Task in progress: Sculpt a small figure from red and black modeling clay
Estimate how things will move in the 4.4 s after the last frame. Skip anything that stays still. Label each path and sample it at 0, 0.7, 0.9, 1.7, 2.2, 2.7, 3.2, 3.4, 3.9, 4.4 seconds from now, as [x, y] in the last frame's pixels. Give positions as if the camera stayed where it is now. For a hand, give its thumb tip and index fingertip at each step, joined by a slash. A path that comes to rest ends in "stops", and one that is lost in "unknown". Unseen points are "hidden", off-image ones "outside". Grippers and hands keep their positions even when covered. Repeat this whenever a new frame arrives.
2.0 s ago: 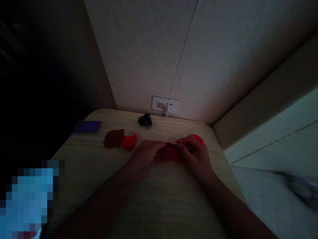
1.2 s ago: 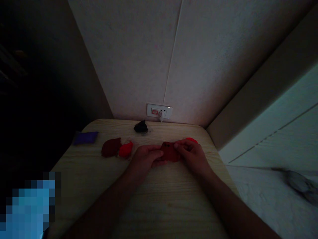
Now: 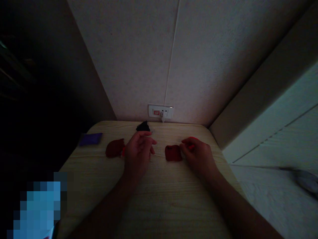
black clay lump: [143, 127] [145, 126] [146, 129] [163, 151] [161, 154] [162, 155] [159, 153] [161, 154] [158, 152] [160, 155]
left hand: [152, 137]/[151, 135] [144, 130]/[146, 127] [144, 132]/[145, 130] [170, 149]/[168, 148] [171, 158]/[167, 154] [172, 160]/[169, 153] [170, 156]/[166, 152] [173, 161]/[168, 153] [171, 156]/[167, 156] [171, 160]/[168, 154]
right hand: [182, 145]/[181, 144] [181, 144]/[177, 145] [181, 144]/[177, 144] [173, 152]/[169, 150] [171, 157]/[171, 158] [172, 155]/[171, 154] [171, 159]/[171, 158] [172, 159]/[173, 157] [172, 160]/[168, 158] [172, 156]/[171, 153]

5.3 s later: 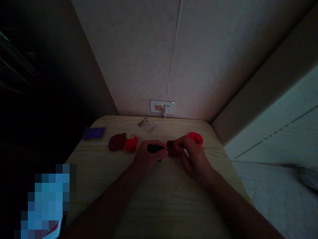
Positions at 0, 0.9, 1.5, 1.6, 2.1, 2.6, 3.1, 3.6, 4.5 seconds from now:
black clay lump: [155, 149] [140, 123] [148, 121] [149, 122] [147, 125] stops
left hand: [169, 151]/[167, 151] [141, 115]/[143, 116] [150, 125]/[153, 117] [151, 126]/[155, 118] [154, 123]/[154, 118] [164, 144]/[166, 145] [169, 149]/[171, 151] [173, 148]/[173, 155] [173, 146]/[172, 153]
right hand: [177, 147]/[175, 148] [184, 135]/[182, 138] [178, 139]/[177, 138] [177, 141]/[177, 143] [179, 139]/[180, 141] [185, 133]/[182, 137] [175, 145]/[175, 143] [172, 154]/[173, 149] [174, 150]/[170, 147]

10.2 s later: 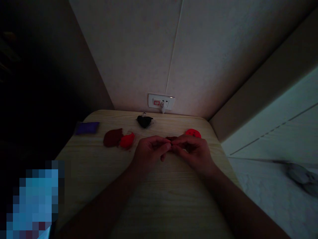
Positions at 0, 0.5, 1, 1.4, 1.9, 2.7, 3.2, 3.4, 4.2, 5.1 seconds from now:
tiny black clay bit: [171, 143] [180, 136] [180, 134] [180, 132] [174, 137] [175, 136] [175, 137] [175, 137] [174, 138] [183, 133]
left hand: [173, 145]/[171, 145] [163, 143]/[162, 138] [171, 148]/[171, 138] [174, 143]/[174, 139] [175, 143]/[177, 140] [175, 143]/[177, 141] [176, 144]/[178, 142] [175, 144]/[177, 142] [174, 143]/[176, 142] [174, 146]/[170, 139]
right hand: [171, 148]/[171, 145] [180, 134]/[182, 135] [180, 134]/[179, 134] [180, 136]/[181, 131] [176, 139]/[174, 138] [177, 139]/[176, 138] [177, 140]/[175, 140] [177, 140]/[175, 140] [177, 141]/[175, 138] [185, 134]/[184, 133]

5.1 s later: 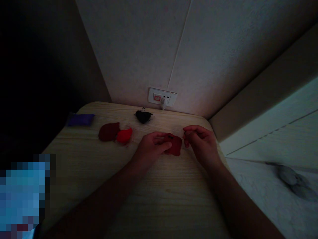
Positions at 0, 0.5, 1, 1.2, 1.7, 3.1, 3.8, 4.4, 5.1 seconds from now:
tiny black clay bit: [184, 131] [182, 135] [181, 134] [181, 132] [185, 130] [176, 139] stops
left hand: [173, 144]/[169, 136] [175, 144]/[169, 136] [173, 144]/[168, 135] [174, 143]/[168, 135] [171, 144]/[169, 137] [175, 139]/[174, 138] [175, 141]/[175, 143] [174, 138]/[174, 145] [175, 139]/[175, 147]
right hand: [186, 132]/[184, 130] [182, 139]/[183, 135] [182, 137]/[183, 134] [182, 135]/[181, 132] [185, 133]/[186, 129] [176, 142]/[177, 138] [175, 144]/[172, 139] stops

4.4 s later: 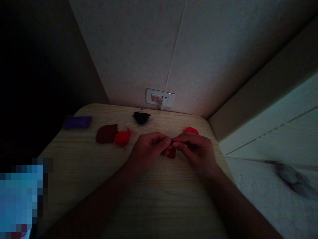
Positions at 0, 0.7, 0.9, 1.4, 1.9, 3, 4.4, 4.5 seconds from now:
left hand: [172, 139]/[172, 146] [173, 139]/[173, 148] [168, 135]/[170, 141] [164, 134]/[167, 140] [165, 135]/[167, 141] [173, 140]/[172, 146] [167, 136]/[170, 142] [167, 137]/[170, 143]
right hand: [173, 145]/[168, 142] [172, 146]/[169, 140] [173, 143]/[173, 139] [175, 141]/[174, 138] [175, 141]/[176, 138] [172, 147]/[172, 141] stops

